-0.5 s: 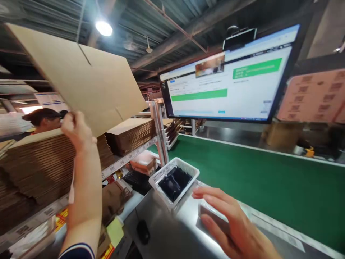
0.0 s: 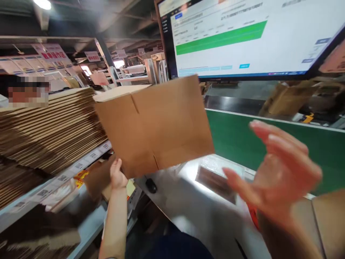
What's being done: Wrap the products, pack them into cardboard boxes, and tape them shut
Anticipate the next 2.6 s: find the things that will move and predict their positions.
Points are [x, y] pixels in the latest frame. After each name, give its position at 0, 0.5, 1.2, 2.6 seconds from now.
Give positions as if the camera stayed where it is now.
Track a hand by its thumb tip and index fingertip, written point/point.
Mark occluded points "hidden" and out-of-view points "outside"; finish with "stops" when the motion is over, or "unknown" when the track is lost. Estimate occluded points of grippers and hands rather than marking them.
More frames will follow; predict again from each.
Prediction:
brown cardboard box: [156, 126] [198, 208] [200, 194] [202, 200]
left hand: [122, 156]/[124, 154] [160, 157]/[159, 155] [177, 171]/[177, 161] [183, 182]/[184, 173]

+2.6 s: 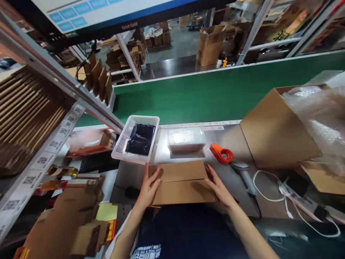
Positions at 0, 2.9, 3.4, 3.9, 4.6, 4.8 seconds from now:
orange tape dispenser: [222, 154] [171, 184] [169, 186] [171, 187] [238, 198] [224, 196]
brown cardboard box: [182, 183] [175, 197] [175, 196] [185, 198] [197, 192] [195, 188]
left hand: [159, 179]/[156, 167] [142, 173]/[142, 181] [148, 180]/[154, 174] [161, 195]/[155, 172] [162, 189]/[159, 171] [179, 202]/[177, 180]
right hand: [203, 175]/[204, 162] [170, 191]/[182, 191] [168, 191]/[180, 192] [170, 192]/[182, 193] [246, 210]/[255, 208] [229, 205]/[232, 204]

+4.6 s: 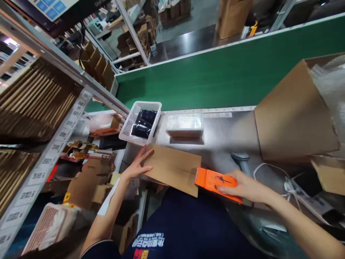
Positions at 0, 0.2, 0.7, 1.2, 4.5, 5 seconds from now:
orange tape dispenser: [217, 182] [202, 180] [199, 177] hidden [213, 156] [216, 158]
brown cardboard box: [172, 170] [169, 167] [164, 161] [158, 161] [161, 169] [161, 169]
dark navy paper gift bags: [144, 123] [144, 123] [144, 123] [144, 123] [145, 120] [152, 116]
left hand: [151, 167]/[152, 152] [164, 178]/[165, 161] [174, 187]/[174, 164] [189, 195]/[177, 186] [136, 125]/[137, 125] [133, 123]/[135, 121]
right hand: [220, 193]/[232, 194] [207, 187]/[212, 187] [204, 180]/[210, 182] [193, 177]/[195, 175] [205, 147]/[209, 140] [148, 109]/[154, 106]

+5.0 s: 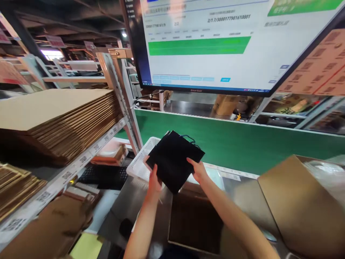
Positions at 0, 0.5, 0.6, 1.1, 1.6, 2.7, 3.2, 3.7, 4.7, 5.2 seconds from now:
orange tape dispenser: [244, 237] [248, 243] stops
brown cardboard box: [197, 219] [197, 219] [197, 219] [197, 219] [197, 219] [197, 219] [197, 219] [197, 219] [197, 219] [206, 241]
dark navy paper gift bags: [175, 160] [207, 191] [211, 195] [239, 205] [257, 235] outside outside outside outside [294, 222]
left hand: [155, 163]/[156, 161] [160, 153]/[163, 156] [166, 153]/[170, 157] [225, 189]/[216, 175] [233, 201]/[223, 191] outside outside outside outside [179, 204]/[172, 187]
right hand: [186, 158]/[189, 156] [234, 182]/[230, 179] [238, 186]/[234, 182] [253, 156]/[278, 136] [256, 165]/[280, 144] unknown

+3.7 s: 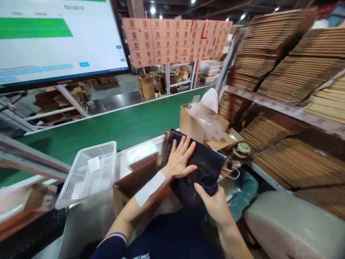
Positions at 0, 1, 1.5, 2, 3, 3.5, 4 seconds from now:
dark navy paper gift bags: [193, 169] [190, 170] [164, 141] [130, 175] [148, 164] [136, 172] [135, 178]
left hand: [194, 163]/[190, 141] [171, 165]/[172, 162] [118, 184]/[109, 178] [114, 190]/[109, 183] [127, 158]/[131, 159] [106, 175]/[119, 176] unknown
right hand: [200, 180]/[203, 177] [205, 169]/[209, 163] [169, 149]/[174, 145] [143, 168]/[141, 170] [160, 144]/[149, 131] [147, 163]/[153, 166] [152, 165]/[150, 168]

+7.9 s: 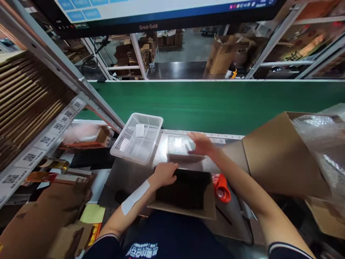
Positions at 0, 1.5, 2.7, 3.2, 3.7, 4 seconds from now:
brown cardboard box: [184, 193] [142, 203] [182, 199] [178, 196] [181, 202] [181, 202]
dark navy paper gift bags: [190, 176] [189, 171] [182, 169] [188, 173] [183, 177] [183, 177]
bubble-wrapped product box: [184, 147] [181, 220] [183, 194] [177, 190] [179, 196] [180, 197]
left hand: [174, 176]/[176, 171] [171, 171]/[176, 168] [172, 175]/[173, 174] [173, 173]/[180, 170] [163, 192]/[163, 190] [161, 207]/[167, 189]
right hand: [190, 149]/[188, 135] [196, 243]/[171, 214] [188, 212]/[172, 181] [169, 206]/[167, 181] [191, 207]/[192, 201] [193, 214]/[187, 195]

